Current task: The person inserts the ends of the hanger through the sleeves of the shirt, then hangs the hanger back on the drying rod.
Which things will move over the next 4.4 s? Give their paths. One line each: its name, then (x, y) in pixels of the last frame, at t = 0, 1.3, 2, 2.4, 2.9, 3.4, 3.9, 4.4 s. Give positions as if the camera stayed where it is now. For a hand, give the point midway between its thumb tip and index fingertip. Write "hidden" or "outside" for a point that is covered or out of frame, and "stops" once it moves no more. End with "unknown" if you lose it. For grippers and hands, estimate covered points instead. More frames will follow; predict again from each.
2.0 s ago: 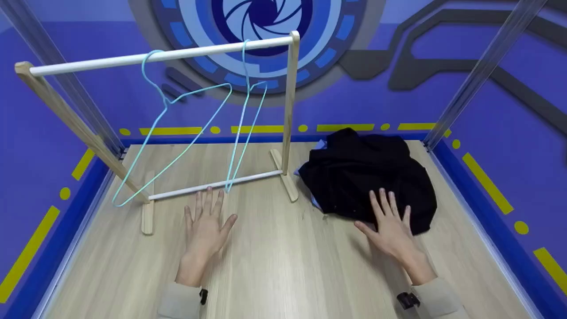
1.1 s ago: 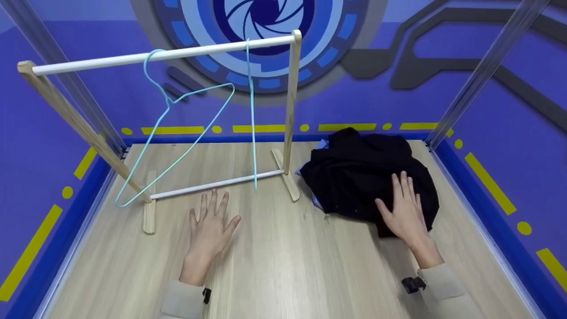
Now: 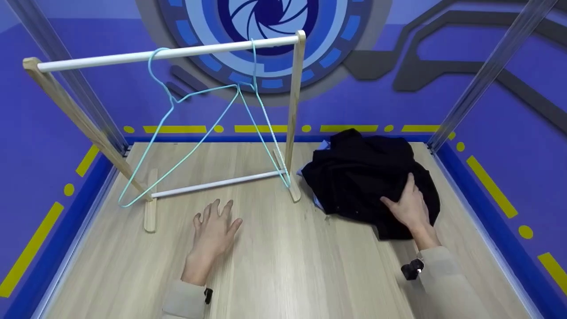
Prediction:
black button-up shirt: (370, 181) (367, 181) (366, 181) (363, 182) (357, 185) stops
left hand: (240, 213) (240, 216) (243, 220) (244, 221) (248, 222) (251, 222) stops
right hand: (400, 188) (395, 197) (395, 197) (386, 197) (377, 200) (374, 187) (369, 193) (367, 196)

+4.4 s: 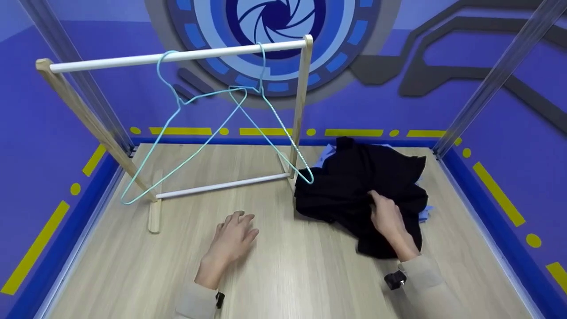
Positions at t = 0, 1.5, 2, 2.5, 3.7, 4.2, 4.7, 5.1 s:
black button-up shirt: (360, 192) (344, 202) (344, 203) (341, 207) (327, 219) (314, 225) (308, 227) (310, 228)
left hand: (258, 225) (275, 224) (277, 225) (280, 223) (286, 222) (284, 220) (284, 226) (282, 224)
right hand: (372, 201) (339, 216) (350, 200) (348, 206) (328, 220) (315, 232) (313, 234) (328, 219)

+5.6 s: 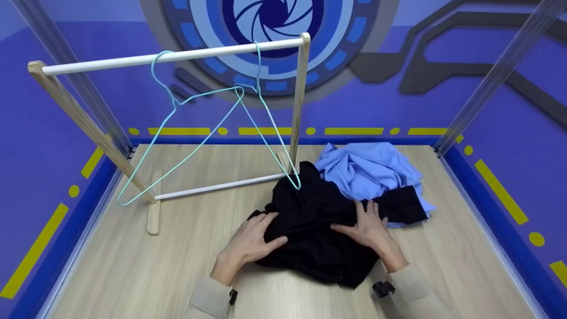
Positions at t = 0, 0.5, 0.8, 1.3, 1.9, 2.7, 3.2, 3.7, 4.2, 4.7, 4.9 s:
left hand: (285, 227) (284, 226) (282, 224) (278, 220) (275, 218) (274, 216) (275, 224) (279, 223) (282, 223) stops
right hand: (347, 213) (344, 215) (338, 215) (327, 215) (330, 214) (336, 232) (325, 240) (319, 239) (316, 233) (321, 227) (325, 224)

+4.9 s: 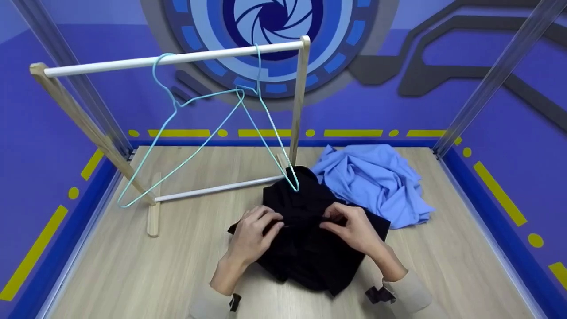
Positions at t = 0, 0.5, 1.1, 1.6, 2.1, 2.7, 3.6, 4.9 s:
left hand: (286, 224) (276, 218) (269, 218) (257, 220) (250, 217) (239, 208) (237, 209) (280, 231)
right hand: (325, 225) (336, 211) (349, 197) (361, 190) (361, 189) (356, 193) (354, 194) (348, 195)

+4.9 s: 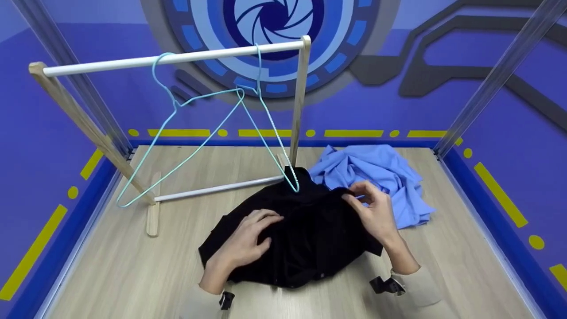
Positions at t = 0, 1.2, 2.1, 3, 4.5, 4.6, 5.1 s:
left hand: (279, 231) (264, 210) (262, 210) (255, 206) (244, 202) (244, 202) (240, 200)
right hand: (349, 196) (340, 204) (356, 222) (362, 227) (339, 225) (339, 224) (359, 201)

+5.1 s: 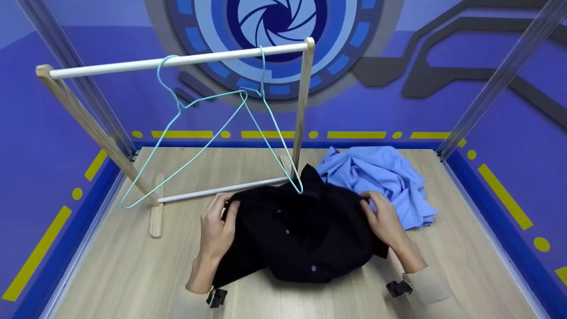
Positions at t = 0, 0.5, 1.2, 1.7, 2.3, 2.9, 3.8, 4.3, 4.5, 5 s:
left hand: (243, 201) (241, 200) (242, 200) (243, 199) (252, 201) (256, 203) (260, 204) stops
right hand: (363, 203) (387, 184) (376, 217) (397, 193) (388, 198) (338, 214) (327, 210) (336, 202) (339, 199) (340, 197)

